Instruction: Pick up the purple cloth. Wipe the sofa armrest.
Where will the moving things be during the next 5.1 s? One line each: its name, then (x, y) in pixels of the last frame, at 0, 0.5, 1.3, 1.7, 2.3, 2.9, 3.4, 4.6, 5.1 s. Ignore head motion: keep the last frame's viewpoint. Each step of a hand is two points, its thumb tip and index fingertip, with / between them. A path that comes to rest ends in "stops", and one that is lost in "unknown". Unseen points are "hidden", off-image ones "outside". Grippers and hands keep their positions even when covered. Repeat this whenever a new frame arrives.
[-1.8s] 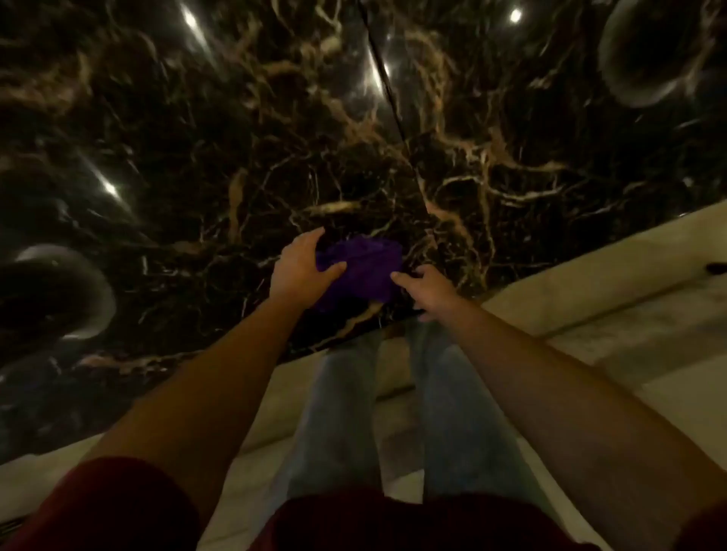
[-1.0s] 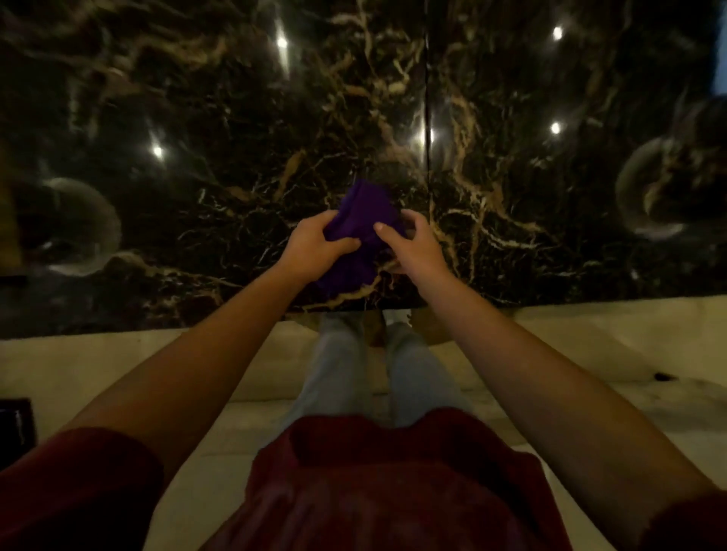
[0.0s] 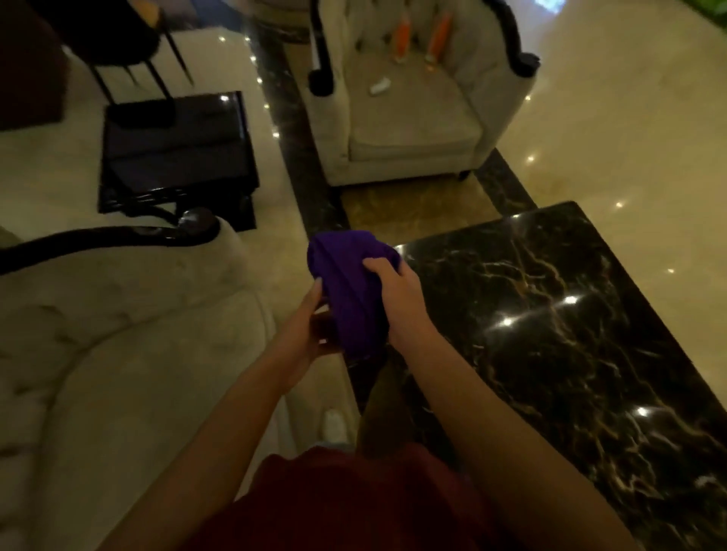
purple cloth: (352, 290) (230, 200) (136, 203) (135, 205) (181, 208) (148, 225) (59, 237) outside outside
left hand: (321, 279)/(342, 290) (210, 244)/(258, 268) (130, 201)/(116, 200) (81, 203)/(127, 201) (109, 248)/(112, 247) (80, 273)/(81, 281) (34, 279)/(19, 298) outside outside
right hand: (359, 259)/(367, 246) (228, 173)/(232, 164) (125, 187)/(129, 163) (128, 208)/(129, 200) (189, 212)/(179, 205) (145, 239)/(136, 219) (54, 253)/(33, 238) outside outside

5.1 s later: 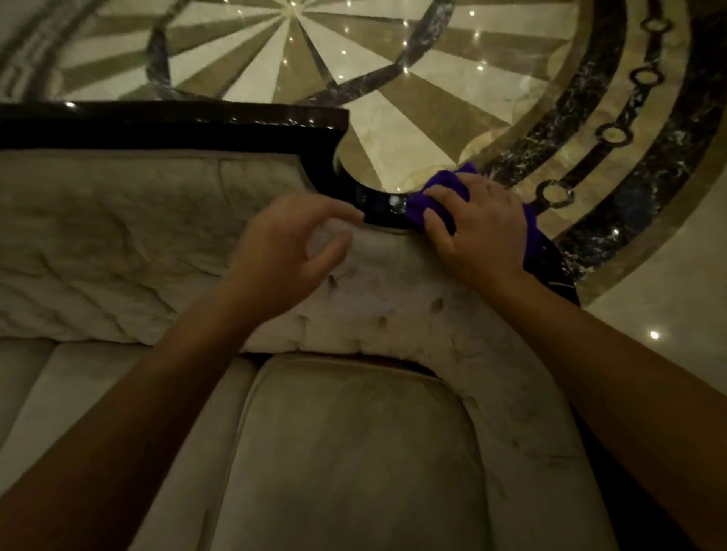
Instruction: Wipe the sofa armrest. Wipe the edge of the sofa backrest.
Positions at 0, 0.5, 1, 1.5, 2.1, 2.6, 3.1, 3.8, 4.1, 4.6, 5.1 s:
purple cloth: (463, 207) (400, 203) (336, 168) (455, 207) (588, 432) outside outside outside outside outside outside
left hand: (345, 230)/(352, 207) (267, 170)/(239, 117) (265, 169)/(239, 117) (274, 184)/(248, 135) (549, 499)/(537, 446) outside outside outside outside outside outside
right hand: (430, 207)/(437, 186) (361, 182)/(366, 170) (368, 116)/(335, 109) (398, 203)/(418, 180) (567, 402)/(619, 374) outside outside outside outside outside outside

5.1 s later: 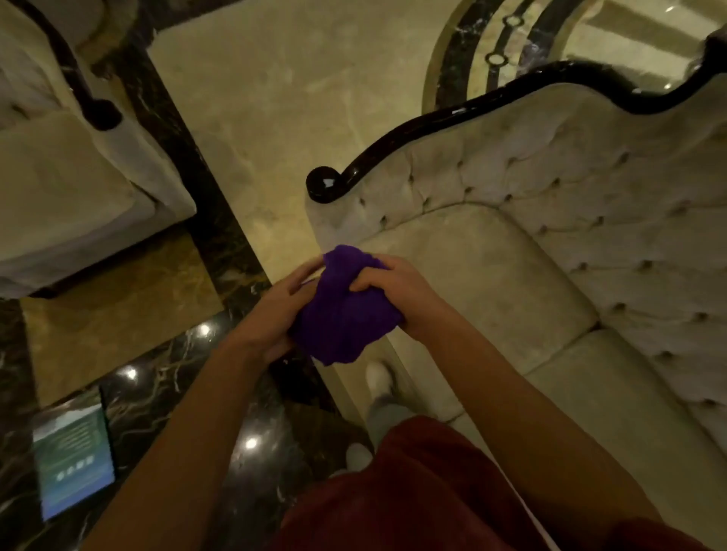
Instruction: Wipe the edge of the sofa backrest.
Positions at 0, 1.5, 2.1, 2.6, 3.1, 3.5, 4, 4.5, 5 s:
purple cloth: (343, 307) (354, 150) (388, 126) (424, 112) (489, 91) (483, 88) (499, 86) (588, 64) (668, 77)
left hand: (328, 274)/(333, 258) (329, 187)/(314, 170) (373, 158)/(371, 148) (404, 135)/(401, 126) (436, 125)/(431, 116) (441, 108)/(434, 109) (447, 122)/(445, 109) (527, 98)/(524, 76) (525, 101)/(523, 73)
right hand: (351, 288)/(342, 278) (341, 152)/(347, 154) (382, 129)/(385, 120) (423, 108)/(426, 101) (483, 85)/(492, 76) (474, 86)/(483, 82) (493, 81)/(505, 80) (596, 47)/(608, 52) (661, 79)/(687, 73)

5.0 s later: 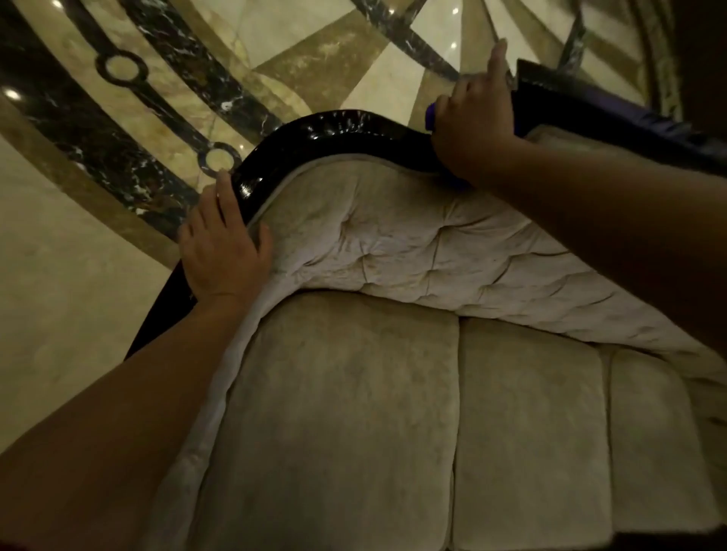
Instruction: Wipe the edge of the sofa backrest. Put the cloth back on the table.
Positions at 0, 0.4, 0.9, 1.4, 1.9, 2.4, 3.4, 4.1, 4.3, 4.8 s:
purple cloth: (445, 123) (495, 117) (376, 130) (219, 200) (126, 372) (231, 542) outside outside outside outside
left hand: (259, 221)/(213, 174) (252, 229)/(210, 183) (259, 231)/(214, 184) (165, 275)/(138, 243) outside/(36, 538) outside/(164, 489) outside outside outside outside
right hand: (440, 129)/(466, 114) (463, 107)/(475, 77) (368, 120)/(390, 89) (188, 216)/(185, 184) (118, 412)/(94, 373) (214, 532)/(219, 475) outside outside outside outside

